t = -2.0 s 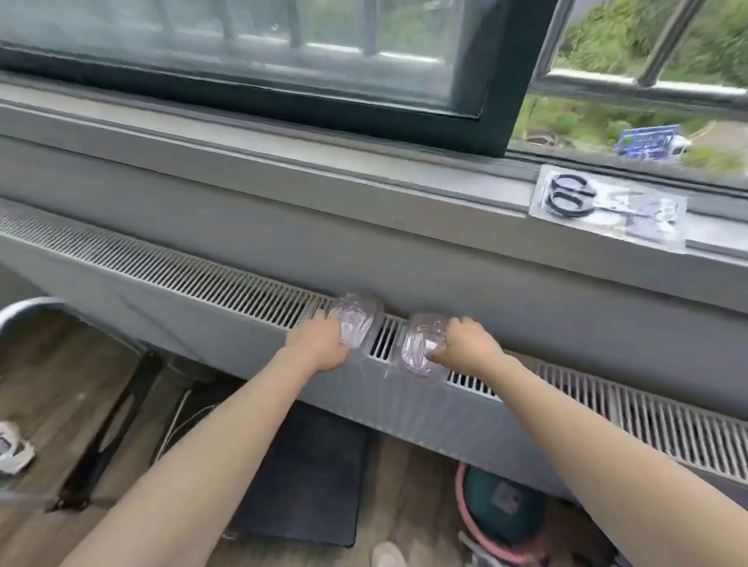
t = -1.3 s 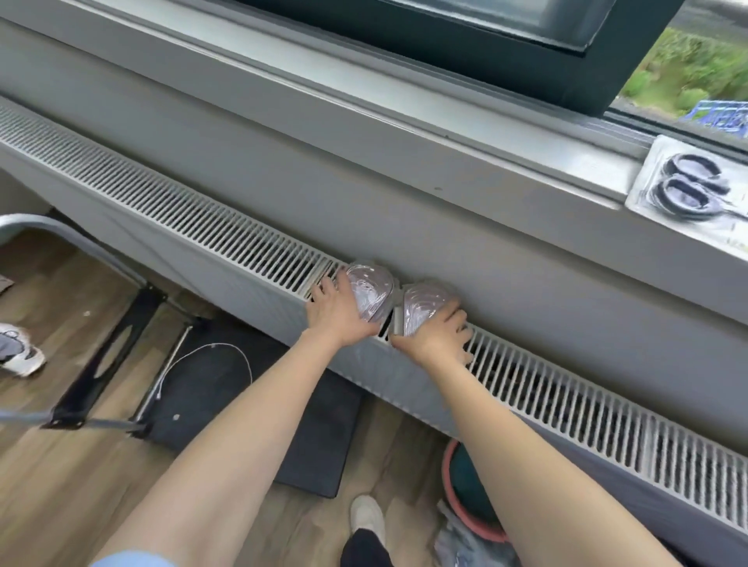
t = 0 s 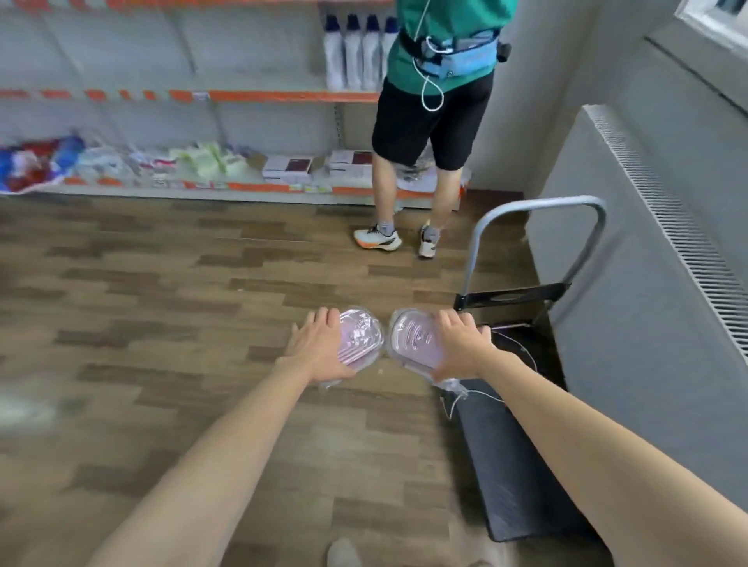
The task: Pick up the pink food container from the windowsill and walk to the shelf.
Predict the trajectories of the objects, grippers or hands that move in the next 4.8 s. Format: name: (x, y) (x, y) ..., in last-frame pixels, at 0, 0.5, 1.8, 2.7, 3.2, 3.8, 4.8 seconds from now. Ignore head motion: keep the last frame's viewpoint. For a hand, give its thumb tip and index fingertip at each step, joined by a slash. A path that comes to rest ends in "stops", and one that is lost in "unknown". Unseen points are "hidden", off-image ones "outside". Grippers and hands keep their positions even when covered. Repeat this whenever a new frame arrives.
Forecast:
wrapped pink food container: (354, 339) (77, 382) outside outside outside outside outside
wrapped pink food container: (418, 340) (150, 342) outside outside outside outside outside
left hand: (359, 370)/(338, 319) (131, 401)/(85, 363) outside outside outside outside outside
right hand: (426, 378)/(435, 314) (209, 363)/(201, 303) outside outside outside outside outside

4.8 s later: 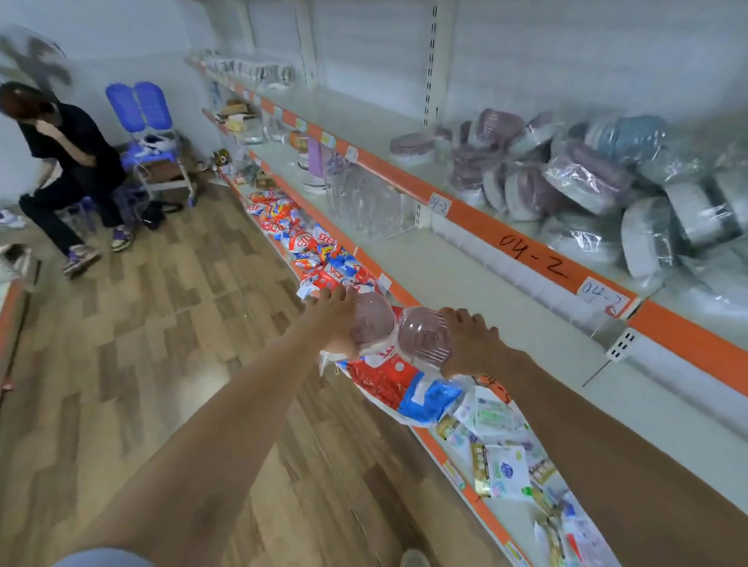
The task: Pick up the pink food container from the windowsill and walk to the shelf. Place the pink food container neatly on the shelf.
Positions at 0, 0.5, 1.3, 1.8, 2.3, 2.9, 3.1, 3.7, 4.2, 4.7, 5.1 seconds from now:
wrapped pink food container: (369, 320) (375, 275) (371, 258) (404, 257) (418, 240) stops
wrapped pink food container: (425, 337) (415, 294) (395, 276) (426, 271) (440, 256) stops
wrapped pink food container: (411, 148) (411, 148) (411, 148) (411, 148) (411, 148) (411, 148) (411, 148) (411, 148) (411, 148) (411, 146) (392, 132)
left hand: (355, 357)/(351, 288) (364, 299)/(365, 252) (359, 269)/(374, 247) (394, 263)/(414, 248) (409, 250)/(417, 241) (377, 251)/(380, 251) (354, 234)/(357, 235) (330, 164)/(335, 164) (379, 131)/(383, 133) (416, 151)/(416, 134) (394, 135)/(397, 120)
right hand: (445, 371)/(444, 316) (415, 318)/(433, 287) (385, 291)/(417, 275) (423, 280)/(437, 266) (436, 266)/(445, 254) (393, 267)/(399, 263) (371, 250)/(376, 249) (335, 181)/(339, 177) (392, 142)/(397, 141) (432, 138)/(438, 131) (426, 137)/(441, 133)

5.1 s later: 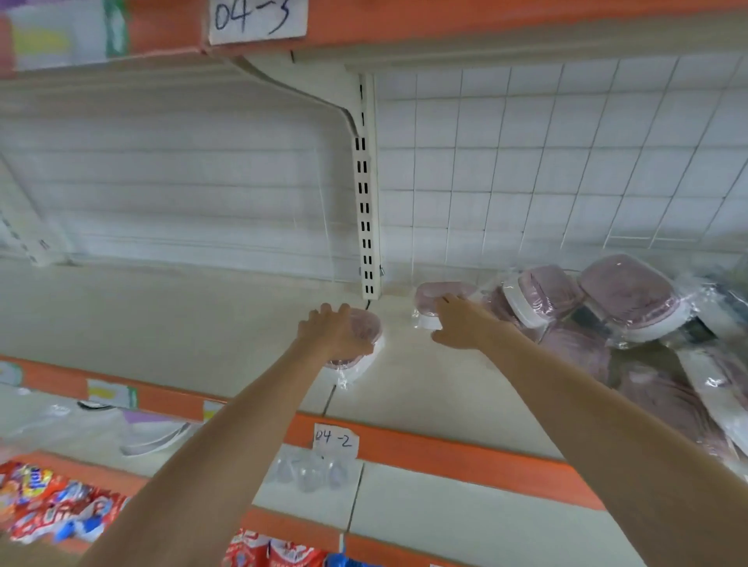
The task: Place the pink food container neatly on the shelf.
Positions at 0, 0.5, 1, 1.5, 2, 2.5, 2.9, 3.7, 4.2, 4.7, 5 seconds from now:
wrapped pink food container: (355, 338) (325, 328) (324, 355) (354, 372) outside outside (420, 537) (406, 498) stops
wrapped pink food container: (442, 302) (393, 334) (394, 354) (427, 375) outside outside (477, 557) (475, 514) stops
left hand: (371, 346)/(345, 311) (336, 346)/(318, 304) (327, 389)/(318, 325) (355, 417)/(341, 338) outside/(413, 538) outside/(415, 563) (422, 565)/(417, 506) (399, 529)/(403, 508) outside (488, 558)/(488, 557) (492, 461)/(490, 449)
right hand: (433, 331)/(439, 311) (397, 338)/(382, 313) (385, 386)/(397, 327) (417, 426)/(441, 349) outside/(520, 565) outside outside/(484, 532) (470, 547)/(465, 517) outside outside (633, 513)/(598, 464)

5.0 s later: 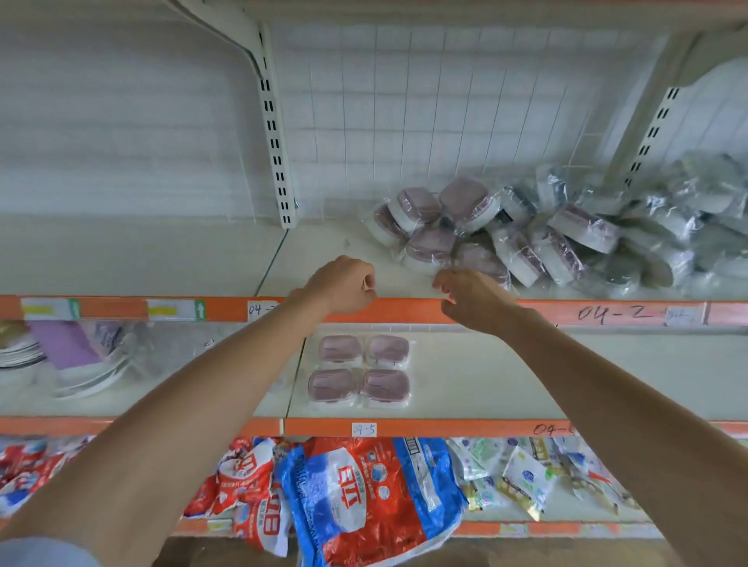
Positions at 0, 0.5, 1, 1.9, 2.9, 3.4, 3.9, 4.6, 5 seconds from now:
wrapped pink food container: (388, 222) (388, 222) (382, 226) (307, 238) (294, 260) (265, 336) (302, 386) (347, 373) (347, 354)
wrapped pink food container: (416, 208) (416, 208) (407, 211) (361, 244) (349, 259) (339, 328) (370, 400) (392, 376) (387, 355)
left hand: (370, 288)/(371, 286) (376, 214)/(374, 208) (382, 217)/(374, 214) (316, 254)/(285, 230) (299, 290)/(262, 249) (268, 366)/(241, 309) (301, 412)/(285, 359) (345, 396)/(332, 355) (343, 368)/(336, 339)
right hand: (447, 300)/(433, 283) (430, 228)/(420, 213) (422, 219)/(408, 178) (368, 262)/(359, 224) (356, 288)/(348, 235) (347, 358)/(339, 294) (381, 428)/(376, 365) (393, 398)/(404, 359) (391, 370)/(399, 339)

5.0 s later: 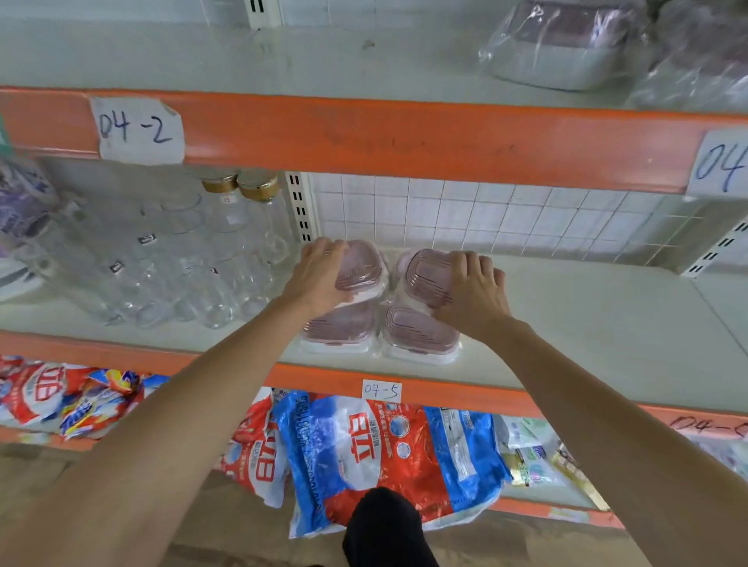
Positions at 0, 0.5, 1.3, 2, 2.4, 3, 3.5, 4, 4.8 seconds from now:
wrapped pink food container: (356, 271) (366, 254) (351, 247) stops
wrapped pink food container: (430, 279) (425, 259) (431, 256) stops
wrapped pink food container: (567, 41) (567, 41) (567, 41) (567, 41) (567, 41) (577, 39) (521, 51) (434, 33) (167, 62)
wrapped pink food container: outside outside outside outside outside outside outside outside (365, 17)
left hand: (353, 296)/(345, 249) (358, 270)/(361, 238) (308, 323)/(319, 305) (237, 284)/(240, 285) (398, 60)/(391, 71) outside (558, 33)/(534, 4) (456, 48)/outside (167, 119)/outside
right hand: (432, 306)/(450, 257) (425, 278)/(430, 245) (369, 326)/(359, 304) (343, 311)/(336, 260) (559, 86)/(540, 42) outside outside outside (357, 77)/outside

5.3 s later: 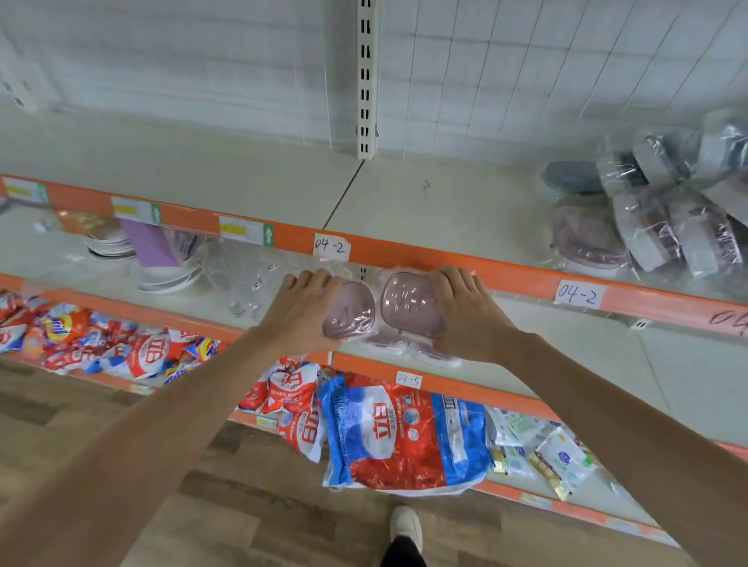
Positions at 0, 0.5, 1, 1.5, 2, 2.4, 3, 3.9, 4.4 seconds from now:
wrapped pink food container: (347, 310) (385, 336) (388, 320) stops
wrapped pink food container: (414, 306) (435, 354) (439, 332) stops
wrapped pink food container: (588, 238) (588, 238) (588, 238) (588, 238) (588, 238) (588, 238) (588, 238) (497, 215) (462, 221)
wrapped pink food container: (646, 229) (646, 229) (646, 229) (646, 229) (646, 229) (646, 229) (646, 229) (614, 228) (542, 232)
left hand: (344, 340)/(339, 281) (381, 354)/(379, 310) (390, 324)/(391, 322) (392, 338)/(398, 319) (391, 348)/(386, 339) (415, 291)/(410, 297) (592, 248)/(577, 241) (509, 229)/(499, 195) (469, 245)/(453, 202)
right hand: (434, 335)/(430, 277) (445, 377)/(445, 335) (448, 343)/(439, 321) (443, 350)/(437, 321) (438, 363)/(427, 344) (481, 317)/(465, 301) (680, 254)/(667, 232) (599, 233)/(598, 226) (543, 255)/(552, 201)

